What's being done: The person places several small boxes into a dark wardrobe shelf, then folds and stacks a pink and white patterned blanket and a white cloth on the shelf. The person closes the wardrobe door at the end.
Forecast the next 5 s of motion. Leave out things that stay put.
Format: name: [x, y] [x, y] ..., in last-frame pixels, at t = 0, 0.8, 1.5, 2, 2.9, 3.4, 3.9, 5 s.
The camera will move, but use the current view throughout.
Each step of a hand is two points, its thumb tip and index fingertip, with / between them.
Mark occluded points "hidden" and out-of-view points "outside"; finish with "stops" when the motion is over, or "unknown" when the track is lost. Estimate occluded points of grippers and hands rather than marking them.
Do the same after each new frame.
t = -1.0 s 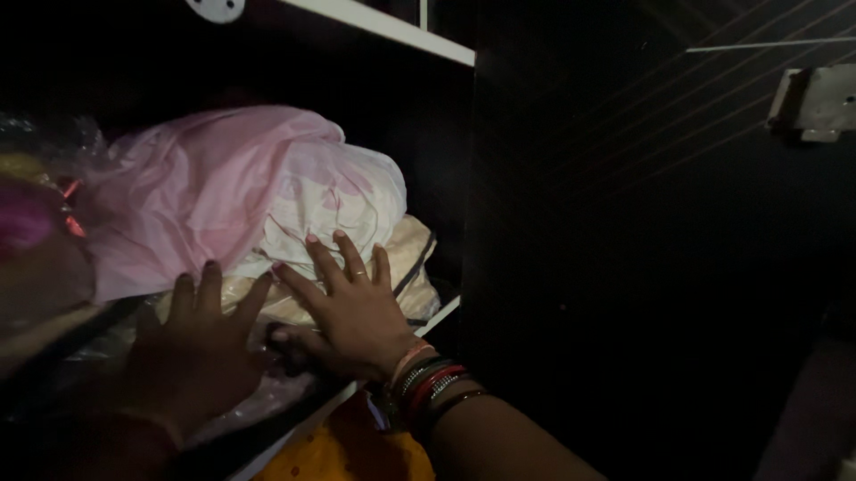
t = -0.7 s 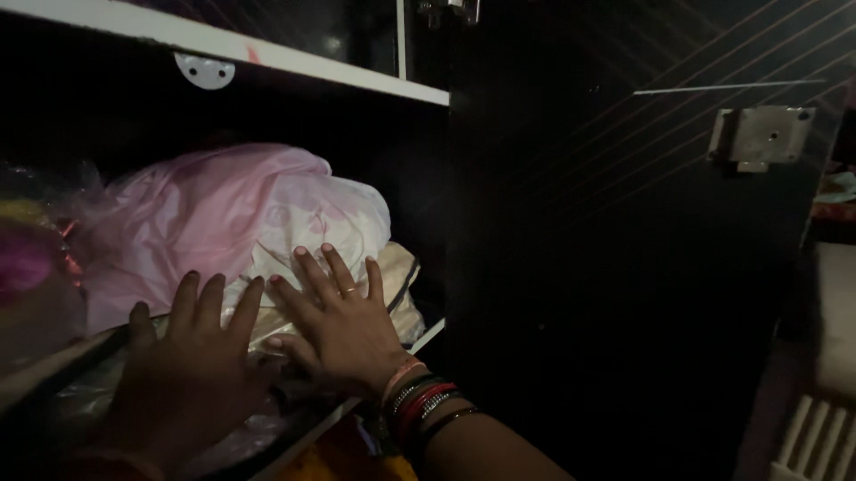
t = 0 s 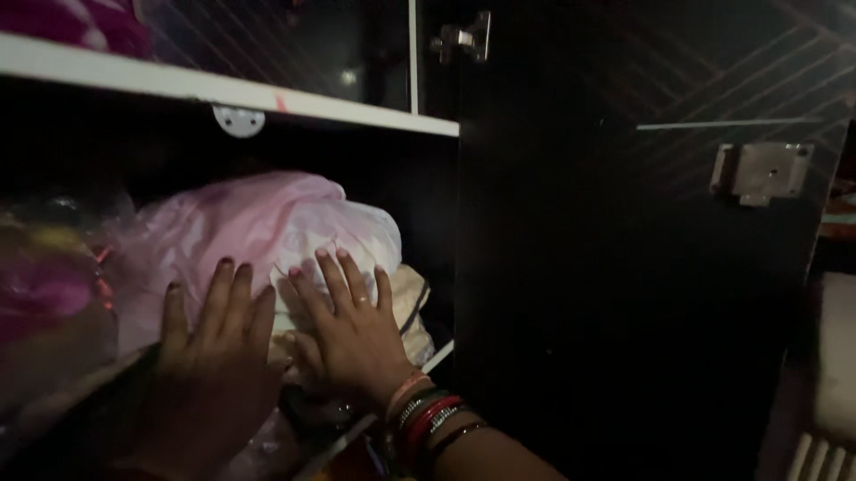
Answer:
left hand: [292, 352]/[266, 287] [202, 133]/[176, 30] [164, 91]/[166, 93] [202, 64]/[175, 83] outside outside outside outside
right hand: [289, 333]/[296, 266] [217, 144]/[238, 58] [234, 137]/[242, 84] [256, 74]/[243, 67] outside outside outside outside

